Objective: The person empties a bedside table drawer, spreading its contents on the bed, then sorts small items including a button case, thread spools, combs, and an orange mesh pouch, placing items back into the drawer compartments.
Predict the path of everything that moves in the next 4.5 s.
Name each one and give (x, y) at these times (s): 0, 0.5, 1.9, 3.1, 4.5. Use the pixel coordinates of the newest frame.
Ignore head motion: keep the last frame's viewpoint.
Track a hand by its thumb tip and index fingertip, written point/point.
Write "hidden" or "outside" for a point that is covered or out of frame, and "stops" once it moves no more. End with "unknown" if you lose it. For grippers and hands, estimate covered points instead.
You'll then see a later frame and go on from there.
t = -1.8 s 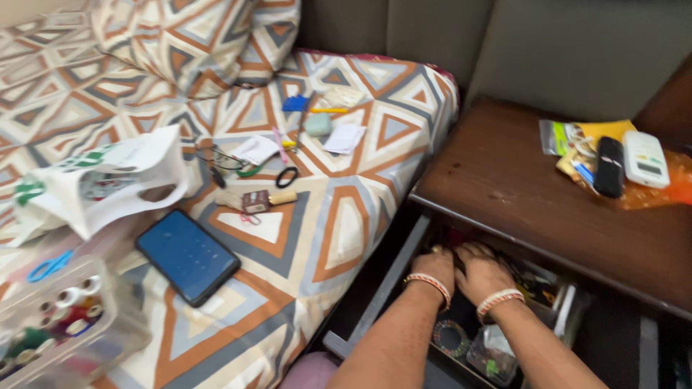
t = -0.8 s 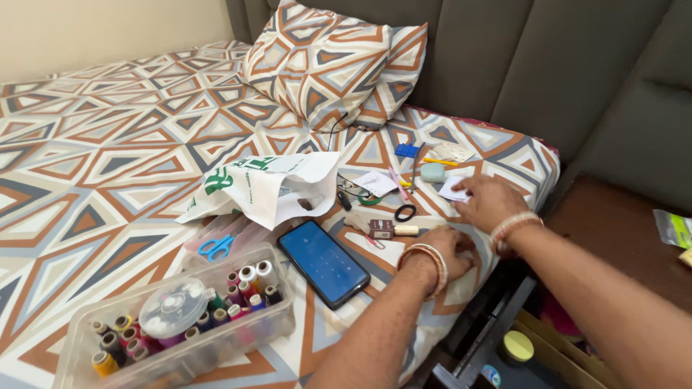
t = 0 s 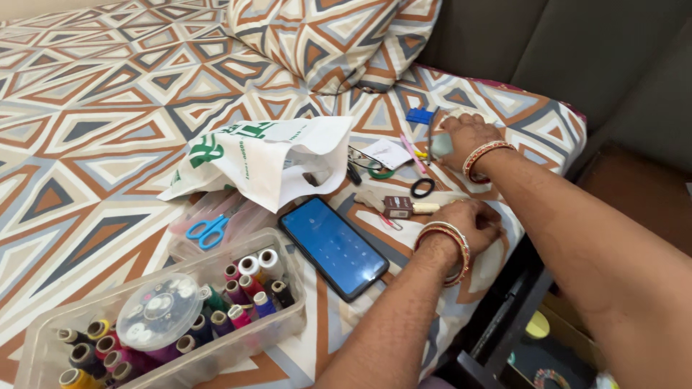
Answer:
mint green small case: (441, 145) (575, 346) (533, 361) stops
brown nail polish bottle with gold cap: (408, 207) (408, 207) (408, 207) (663, 371) hidden
left hand: (498, 231)/(495, 220) (540, 291)/(538, 271) (521, 253)/(510, 232) (556, 353)/(557, 336) (540, 323)/(555, 314)
right hand: (439, 162)/(444, 124) (565, 371)/(568, 321) (446, 221)/(444, 195) (667, 386)/(674, 375) (578, 284)/(590, 282)

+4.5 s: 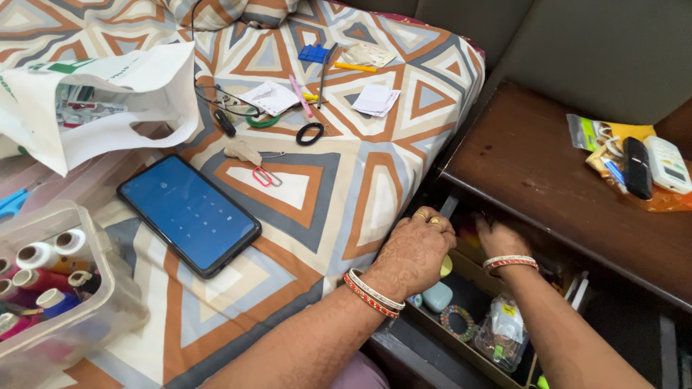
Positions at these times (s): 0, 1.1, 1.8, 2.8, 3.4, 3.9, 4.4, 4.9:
pink pen: (301, 96) (301, 96) (300, 92) (494, 168) outside outside outside outside
left hand: (435, 258)/(448, 248) (454, 252)/(454, 236) (373, 165)/(364, 150) (417, 191)/(413, 169) outside outside outside (640, 294)/(635, 280)
right hand: (477, 217)/(488, 214) (459, 270)/(467, 217) (319, 109)/(330, 98) (516, 209)/(510, 194) outside outside outside outside

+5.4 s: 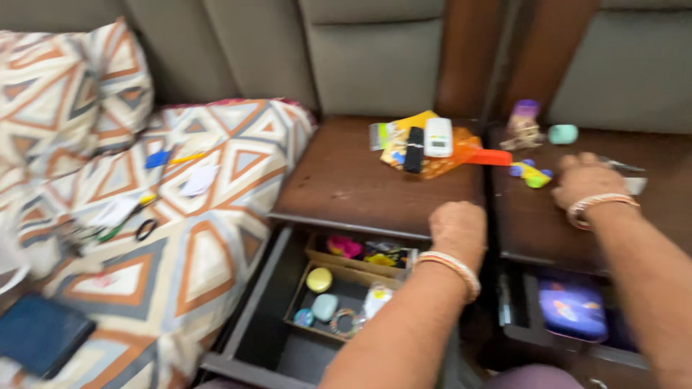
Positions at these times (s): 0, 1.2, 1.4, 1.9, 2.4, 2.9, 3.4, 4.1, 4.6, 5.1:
black remote: (414, 150) (414, 150) (414, 150) (414, 150) (414, 150) (415, 142) (401, 121) (430, 126) (390, 142) (330, 296)
white AC remote: (438, 137) (438, 137) (438, 137) (438, 137) (438, 137) (438, 137) (438, 137) (449, 132) (415, 137) (344, 302)
left hand: (470, 227)/(470, 228) (379, 264)/(381, 265) (395, 251)/(392, 240) (400, 219)/(389, 207) (396, 279)/(387, 271) (421, 159)/(409, 151) (417, 142)/(389, 132) (456, 146)/(423, 138) (400, 166)/(383, 144) (342, 320)/(310, 303)
right hand: (560, 192)/(569, 170) (423, 233)/(433, 223) (435, 234)/(446, 225) (444, 222)/(452, 215) (434, 217)/(439, 212) (442, 199)/(445, 193) (444, 192)/(445, 189) stops

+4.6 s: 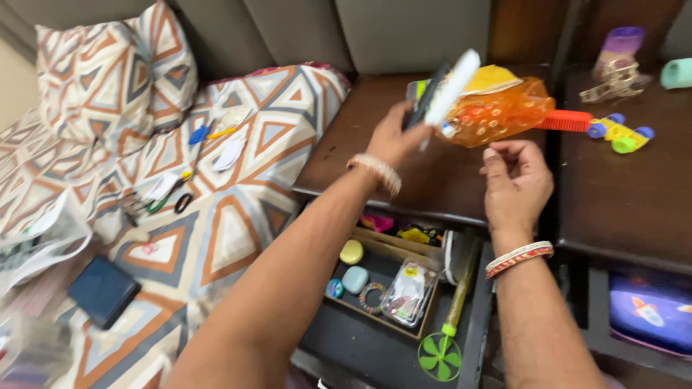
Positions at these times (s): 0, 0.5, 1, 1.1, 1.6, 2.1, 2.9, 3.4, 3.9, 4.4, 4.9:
black remote: (426, 99) (359, 273) (386, 263) (385, 264) (350, 261) (349, 288) (348, 279) (346, 273) stops
white AC remote: (451, 91) (369, 281) stops
blue and white glue stick: (447, 130) (447, 130) (447, 130) (447, 130) (447, 130) (447, 130) (447, 131) (415, 89) (329, 239) (331, 255) (334, 271)
left hand: (435, 128)/(419, 102) (371, 297)/(341, 277) (396, 289)/(360, 263) (391, 286)/(361, 267) (358, 276)/(335, 267) (376, 261)/(352, 250) (436, 128)/(448, 120) (418, 98)/(411, 80) (339, 232)/(344, 236) (336, 252)/(336, 251) (409, 148)/(402, 146)
right hand: (489, 149)/(494, 149) (488, 154)/(493, 154) (478, 162)/(482, 162) (478, 160)/(483, 161) (478, 162)/(482, 165) (478, 163)/(481, 162) (502, 153)/(508, 148) (502, 150)/(509, 148) (436, 176)/(440, 170) (428, 183)/(433, 179) (484, 159)/(488, 147)

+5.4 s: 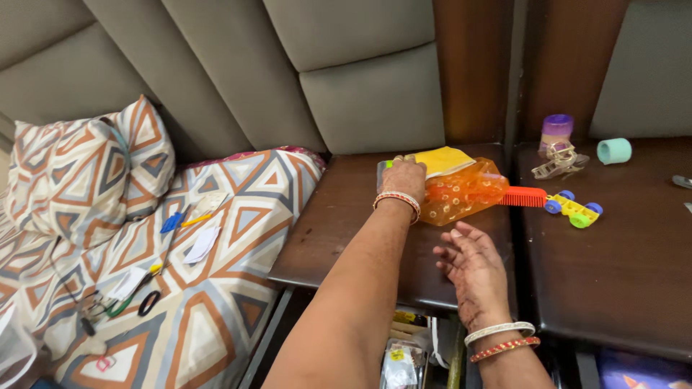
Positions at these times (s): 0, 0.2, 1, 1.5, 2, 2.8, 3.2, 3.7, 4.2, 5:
orange mesh pouch: (460, 192) (460, 185) (441, 215) (502, 233) (475, 333) outside outside outside outside (480, 356)
yellow face mask: (441, 161) (443, 157) (386, 254) (402, 257) (390, 278) (339, 366) stops
left hand: (417, 176)/(418, 172) (417, 160)/(413, 158) (412, 204)/(414, 208) (380, 220)/(379, 208) (403, 264)/(435, 233) (450, 382)/(441, 330) (415, 349)/(411, 325) (424, 351)/(429, 338) (420, 316)/(411, 298) (367, 315)/(374, 283)
right hand: (460, 236)/(458, 227) (458, 238)/(455, 230) (456, 227)/(465, 219) (540, 241)/(526, 221) (551, 261)/(522, 251) (506, 331)/(503, 325) (541, 311)/(533, 302) (570, 301)/(561, 299) (527, 350)/(561, 300) (530, 306)/(538, 291)

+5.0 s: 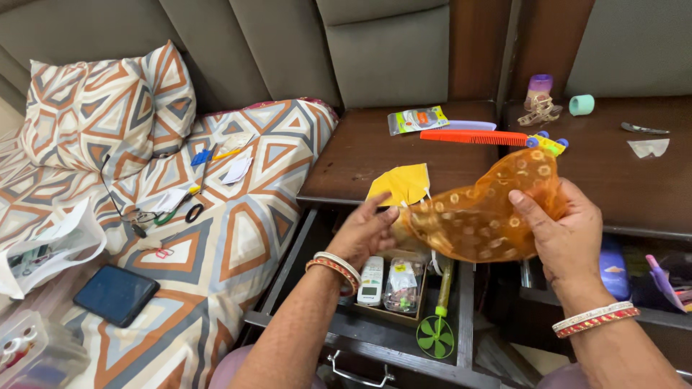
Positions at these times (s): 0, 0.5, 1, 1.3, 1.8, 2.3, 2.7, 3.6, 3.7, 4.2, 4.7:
orange mesh pouch: (481, 216) (457, 223) (453, 230) (461, 245) (458, 195) (444, 217) (444, 202) (474, 260) (470, 254) (438, 221) (455, 245)
left hand: (392, 210)/(393, 196) (370, 208)/(368, 192) (379, 213)/(361, 175) (451, 238)/(450, 158) (431, 139)/(437, 136) (416, 216)/(418, 201) (398, 194)/(379, 152) (453, 277)/(460, 219) (456, 258)/(459, 226) (428, 231)/(427, 211) (408, 225)/(415, 214)
right hand: (516, 194)/(522, 186) (517, 205)/(522, 182) (516, 194)/(514, 187) (471, 237)/(470, 225) (511, 235)/(522, 167) (494, 213)/(488, 197) (495, 221)/(496, 179) (483, 246)/(490, 236) (496, 218)/(495, 204) (455, 234)/(453, 202) (481, 241)/(478, 241)

